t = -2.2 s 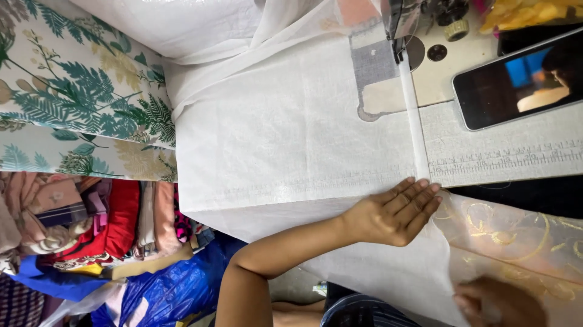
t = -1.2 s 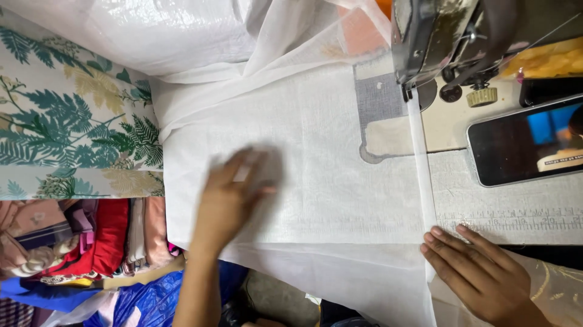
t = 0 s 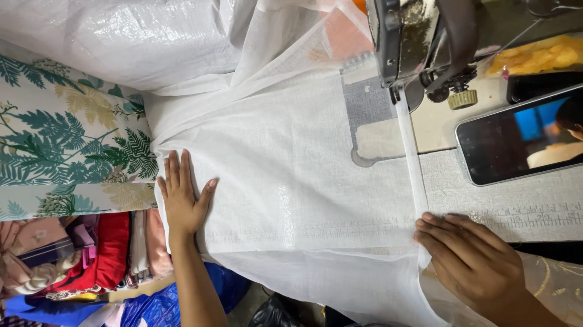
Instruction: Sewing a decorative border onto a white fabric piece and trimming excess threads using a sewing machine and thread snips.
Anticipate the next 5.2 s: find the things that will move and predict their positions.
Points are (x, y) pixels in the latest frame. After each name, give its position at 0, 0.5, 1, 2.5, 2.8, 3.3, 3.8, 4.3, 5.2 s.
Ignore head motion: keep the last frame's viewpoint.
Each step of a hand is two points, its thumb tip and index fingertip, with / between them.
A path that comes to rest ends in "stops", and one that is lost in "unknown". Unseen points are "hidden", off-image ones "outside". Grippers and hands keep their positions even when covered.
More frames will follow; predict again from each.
left hand: (214, 180)/(184, 151) (211, 167)/(182, 137) (210, 153)/(182, 126) (208, 134)/(183, 109) (208, 134)/(183, 109) (207, 134)/(183, 109) (208, 133)/(183, 110) (207, 134)/(183, 110) (203, 131)/(182, 111)
right hand: (420, 236)/(415, 233) (422, 229)/(412, 225) (426, 217)/(409, 214) (414, 192)/(401, 194) (416, 191)/(403, 192) (419, 186)/(403, 185) (418, 175)/(401, 177) (422, 167)/(401, 169) (414, 160)/(396, 158)

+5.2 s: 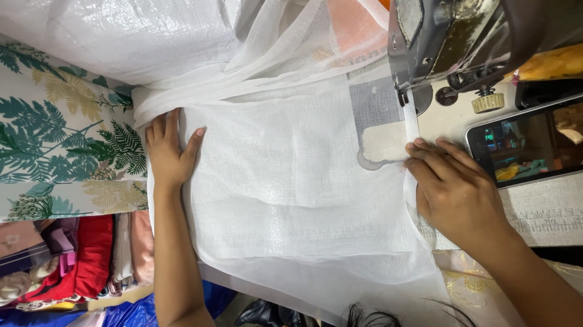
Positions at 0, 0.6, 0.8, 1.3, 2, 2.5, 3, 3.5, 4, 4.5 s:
left hand: (201, 131)/(177, 109) (187, 108)/(179, 105) (184, 104)/(181, 107) (181, 96)/(182, 111) (181, 91)/(182, 102) (182, 91)/(182, 103) (186, 91)/(184, 105) (187, 90)/(187, 105) (206, 101)/(199, 105) (412, 191)/(426, 162)
right hand: (425, 166)/(408, 163) (429, 162)/(408, 157) (426, 160)/(407, 156) (423, 157)/(405, 150) (422, 147)/(405, 147) (416, 141)/(407, 145) (417, 149)/(407, 140) (439, 281)/(446, 240) (434, 315)/(448, 282) (440, 310)/(452, 280)

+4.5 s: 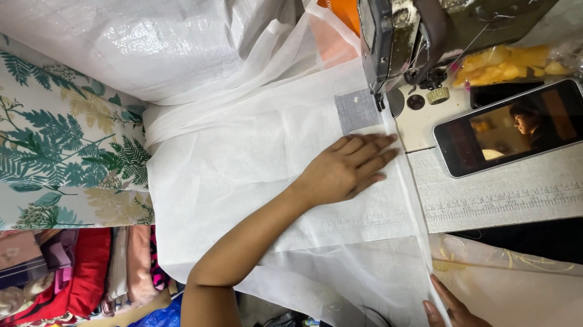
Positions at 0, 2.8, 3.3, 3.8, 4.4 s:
sheer white fabric with gold floral embroidery: (282, 173) hidden hidden (271, 157) (275, 154)

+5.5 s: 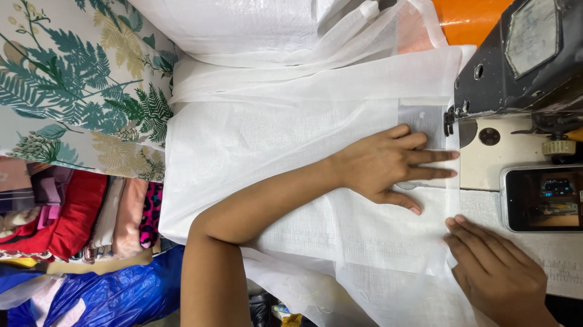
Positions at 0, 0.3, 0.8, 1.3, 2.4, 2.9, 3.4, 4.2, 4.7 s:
sheer white fabric with gold floral embroidery: (314, 154) (312, 150) (312, 151) (316, 167) (334, 170) (329, 176) (319, 170) (321, 170) (324, 166)
left hand: (421, 214)/(456, 173) (423, 197)/(456, 164) (422, 176)/(437, 146) (345, 188)/(342, 148) (284, 111)/(262, 95) (452, 208)/(480, 177) (442, 231)/(475, 203) (437, 233)/(474, 197) (435, 226)/(473, 188)
right hand: (461, 244)/(446, 234) (461, 224)/(448, 222) (462, 205)/(445, 201) (463, 197)/(444, 185) (438, 316)/(461, 290) (451, 320)/(457, 299) outside/(445, 292) (446, 317)/(452, 290) (450, 318)/(449, 286)

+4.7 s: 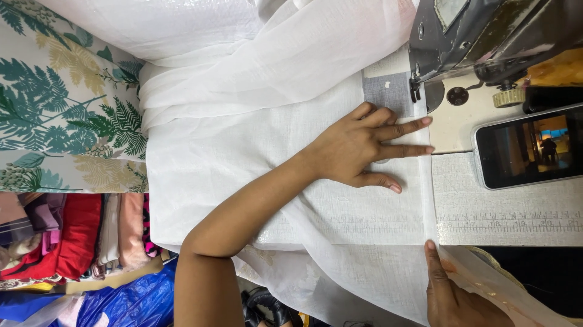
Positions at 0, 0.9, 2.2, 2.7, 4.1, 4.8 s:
sheer white fabric with gold floral embroidery: (291, 150) (287, 147) (284, 150) (293, 152) (293, 166) (292, 167)
left hand: (402, 192)/(434, 149) (397, 201)/(430, 158) (389, 203)/(423, 152) (228, 207)/(192, 175) (205, 108)/(195, 91) (198, 111)/(188, 104)
right hand: (434, 279)/(427, 249) (444, 262)/(434, 230) (437, 228)/(426, 197) (440, 220)/(427, 185) (430, 183)/(420, 153) (428, 171)/(419, 139)

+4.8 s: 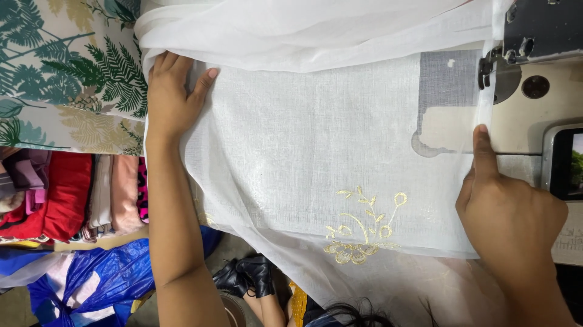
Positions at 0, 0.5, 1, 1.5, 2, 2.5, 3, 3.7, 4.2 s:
left hand: (214, 69)/(201, 58) (213, 68)/(202, 49) (216, 67)/(203, 56) (215, 68)/(199, 51) (216, 65)/(203, 56) (251, 204)/(226, 157) (249, 148)/(224, 101) (245, 119)/(221, 83) (246, 110)/(219, 82)
right hand: (486, 171)/(481, 132) (491, 178)/(485, 144) (481, 207)/(486, 178) (505, 232)/(499, 198) (509, 241)/(509, 213) (502, 265)/(509, 232) (503, 258)/(500, 234) (509, 264)/(501, 231) (509, 268)/(508, 226)

